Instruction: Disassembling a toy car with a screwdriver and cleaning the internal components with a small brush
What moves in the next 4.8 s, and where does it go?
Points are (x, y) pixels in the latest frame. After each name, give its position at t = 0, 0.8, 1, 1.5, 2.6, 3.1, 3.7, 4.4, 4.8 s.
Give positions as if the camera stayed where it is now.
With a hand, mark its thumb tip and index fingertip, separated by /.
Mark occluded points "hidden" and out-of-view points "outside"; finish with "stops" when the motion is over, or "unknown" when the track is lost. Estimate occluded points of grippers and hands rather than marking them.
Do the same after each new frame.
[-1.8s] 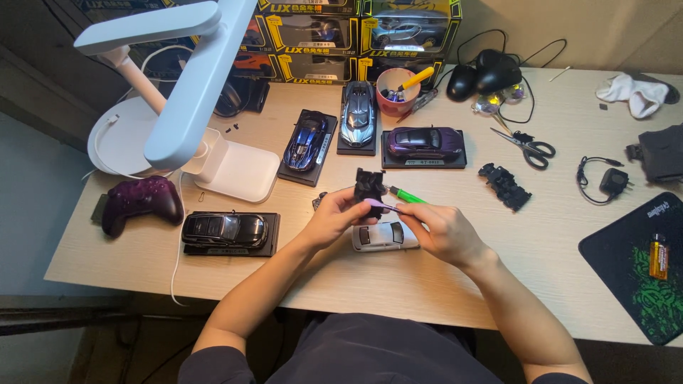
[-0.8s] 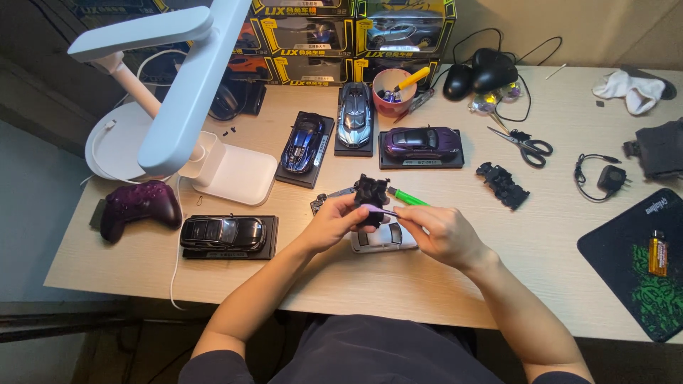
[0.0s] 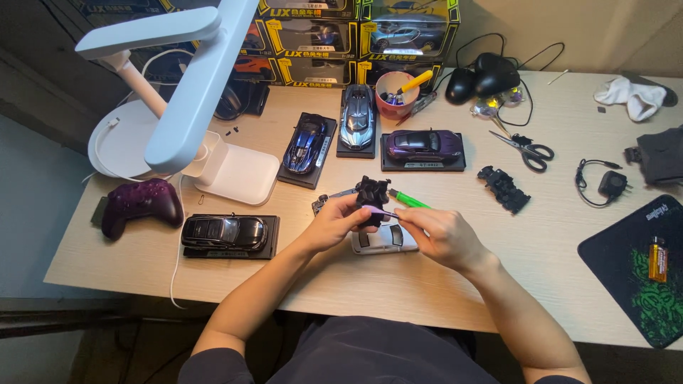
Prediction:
black plastic toy car interior: (371, 199) (373, 193) (366, 189) stops
left hand: (370, 209)/(378, 206) (371, 211)/(375, 189) (363, 199)/(365, 180) (354, 189)/(369, 182) (357, 189)/(373, 179) (361, 197)/(368, 183) (363, 199)/(365, 187) (359, 194)/(359, 186) (356, 193)/(359, 187)
right hand: (402, 221)/(397, 220) (403, 215)/(397, 213) (405, 214)/(398, 212) (405, 212)/(396, 207) (401, 217)/(394, 214) (400, 214)/(393, 211) (403, 211)/(396, 210) (403, 213)/(396, 211) (407, 208)/(401, 207)

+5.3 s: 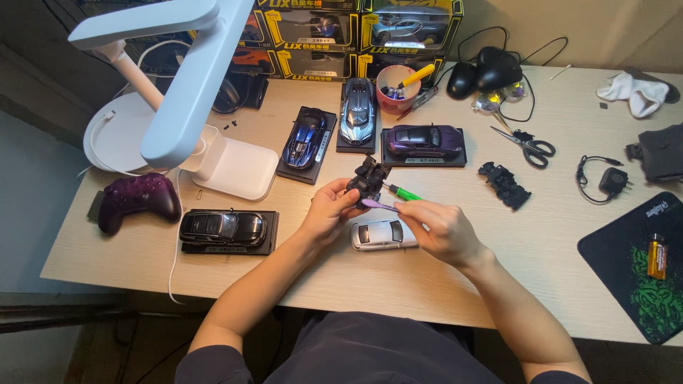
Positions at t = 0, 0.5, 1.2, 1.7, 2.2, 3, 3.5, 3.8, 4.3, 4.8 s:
black plastic toy car interior: (368, 181) (369, 181) (370, 184) (370, 183) (447, 272) (445, 265) stops
purple toothbrush: (402, 211) (399, 215) (403, 211) (401, 226) (509, 199) (495, 202) (547, 175) (462, 174) (444, 170) (431, 172)
white toy car body shell: (384, 235) (384, 235) (384, 235) (384, 235) (384, 235) (392, 233) (392, 151) (388, 144) (390, 162) (387, 152)
left hand: (357, 191)/(360, 185) (360, 191)/(362, 186) (360, 195)/(361, 189) (361, 191)/(362, 181) (443, 289)/(455, 265) (403, 260)/(399, 218) (388, 140)/(404, 142) (382, 122)/(406, 128) (391, 147)/(409, 140) (396, 144)/(401, 119)
right hand: (401, 212)/(395, 211) (399, 217)/(394, 217) (402, 211)/(397, 211) (403, 229)/(396, 227) (496, 203)/(504, 191) (493, 210)/(496, 187) (534, 194)/(534, 159) (466, 198)/(446, 163) (455, 181)/(427, 159) (435, 182)/(407, 167)

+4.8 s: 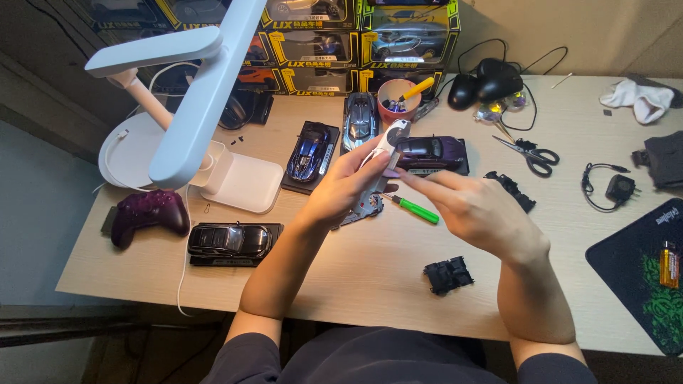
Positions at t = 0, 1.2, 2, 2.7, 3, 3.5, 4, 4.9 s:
purple toothbrush: (429, 183) (429, 182) (430, 183) (423, 186) (414, 203) (423, 193) (467, 149) (447, 158)
left hand: (393, 157)/(399, 133) (392, 162)/(401, 137) (399, 163)/(410, 140) (391, 159)/(400, 137) (387, 156)/(396, 134) (389, 157)/(398, 136) (373, 140)/(403, 137) (371, 137)/(414, 148)
right hand: (433, 193)/(405, 179) (436, 189)/(405, 175) (442, 190)/(408, 178) (433, 193)/(404, 186) (427, 205)/(394, 202) (432, 195)/(404, 189) (475, 159)/(458, 136) (451, 166)/(432, 149)

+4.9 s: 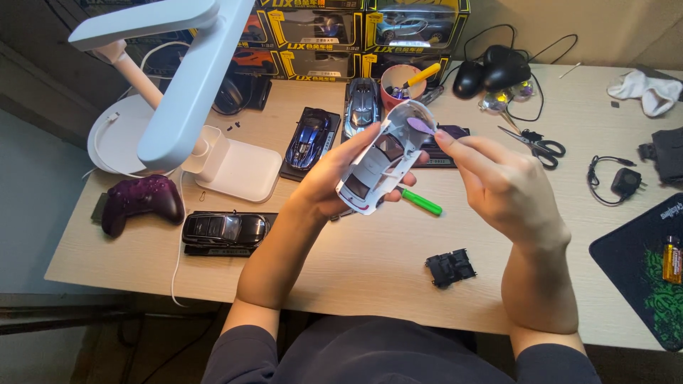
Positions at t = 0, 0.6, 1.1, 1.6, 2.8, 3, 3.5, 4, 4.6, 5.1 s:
purple toothbrush: (457, 146) (464, 146) (468, 144) (466, 150) (467, 122) (437, 63) outside (403, 1) (471, 109) (472, 143)
white toy car body shell: (385, 158) (386, 160) (396, 172) (397, 170) (343, 131) (338, 128) (339, 126) (340, 126) (367, 132) (390, 148)
left hand: (376, 122)/(421, 135) (378, 126)/(423, 135) (393, 139)/(434, 146) (392, 141)/(430, 146) (331, 104)/(370, 97) (321, 100)/(369, 102) (323, 96)/(371, 98) (323, 97)/(370, 100) (353, 102)/(397, 111) (382, 119)/(419, 124)
right hand: (460, 155)/(441, 136) (472, 150)/(453, 136) (478, 144)/(449, 141) (475, 151)/(457, 141) (464, 124)/(460, 124) (426, 66)/(442, 75) outside/(407, 6) (399, 1)/(414, 7) (457, 107)/(466, 103) (454, 147)/(468, 146)

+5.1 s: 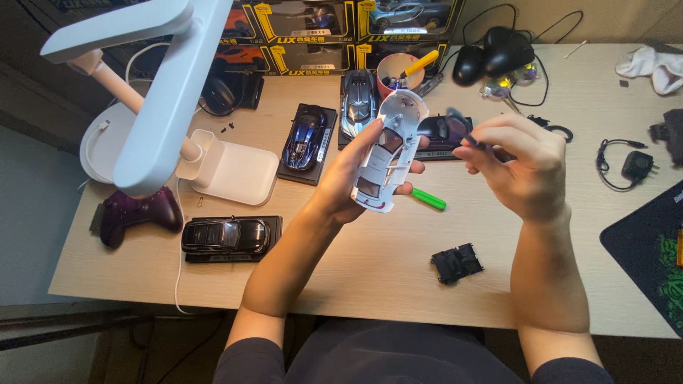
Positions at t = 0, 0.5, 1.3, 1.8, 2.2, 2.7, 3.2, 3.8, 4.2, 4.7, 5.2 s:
purple toothbrush: (475, 143) (456, 144) (448, 140) (459, 136) (462, 147) (464, 148) (466, 157) stops
white toy car body shell: (388, 151) (398, 168) (398, 162) (397, 160) (391, 158) (393, 161) (399, 165) stops
left hand: (379, 122)/(418, 124) (397, 140)/(420, 126) (396, 136)/(418, 123) (398, 131)/(426, 132) (385, 129)/(423, 131) (387, 131)/(424, 131) (395, 135)/(429, 141) stops
right hand: (456, 147)/(471, 146) (456, 146)/(457, 141) (452, 143)/(450, 148) (459, 134)/(463, 142) (465, 150)/(471, 144) (464, 153)/(472, 147) (466, 162)/(471, 155) stops

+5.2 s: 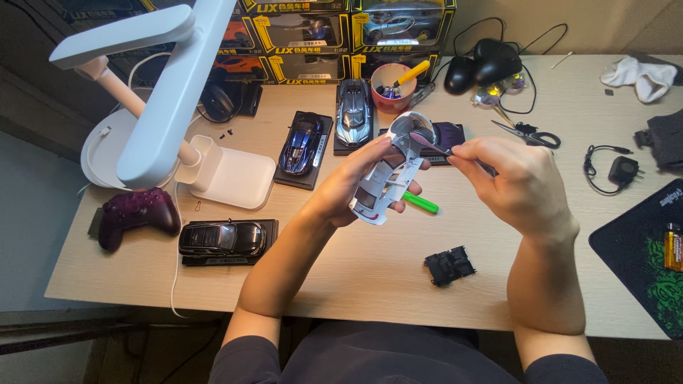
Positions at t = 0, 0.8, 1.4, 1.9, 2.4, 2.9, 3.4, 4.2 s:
purple toothbrush: (452, 155) (448, 155) (448, 150) (447, 150) (461, 137) (445, 138) (474, 108) (525, 102)
white toy car body shell: (391, 167) (392, 167) (388, 167) (391, 168) (393, 167) (393, 165) (414, 138) (401, 129)
left hand: (388, 138)/(421, 143) (390, 139)/(422, 144) (386, 137)/(419, 141) (388, 138)/(421, 142) (393, 143)/(418, 136) (391, 140)/(410, 122) (411, 103)/(448, 106) (399, 96)/(429, 97)
right hand: (455, 158)/(459, 152) (450, 162)/(456, 153) (450, 156)/(457, 148) (448, 157)/(455, 149) (462, 147)/(464, 129) (440, 136)/(434, 139) (472, 116)/(468, 105) (513, 107)/(513, 98)

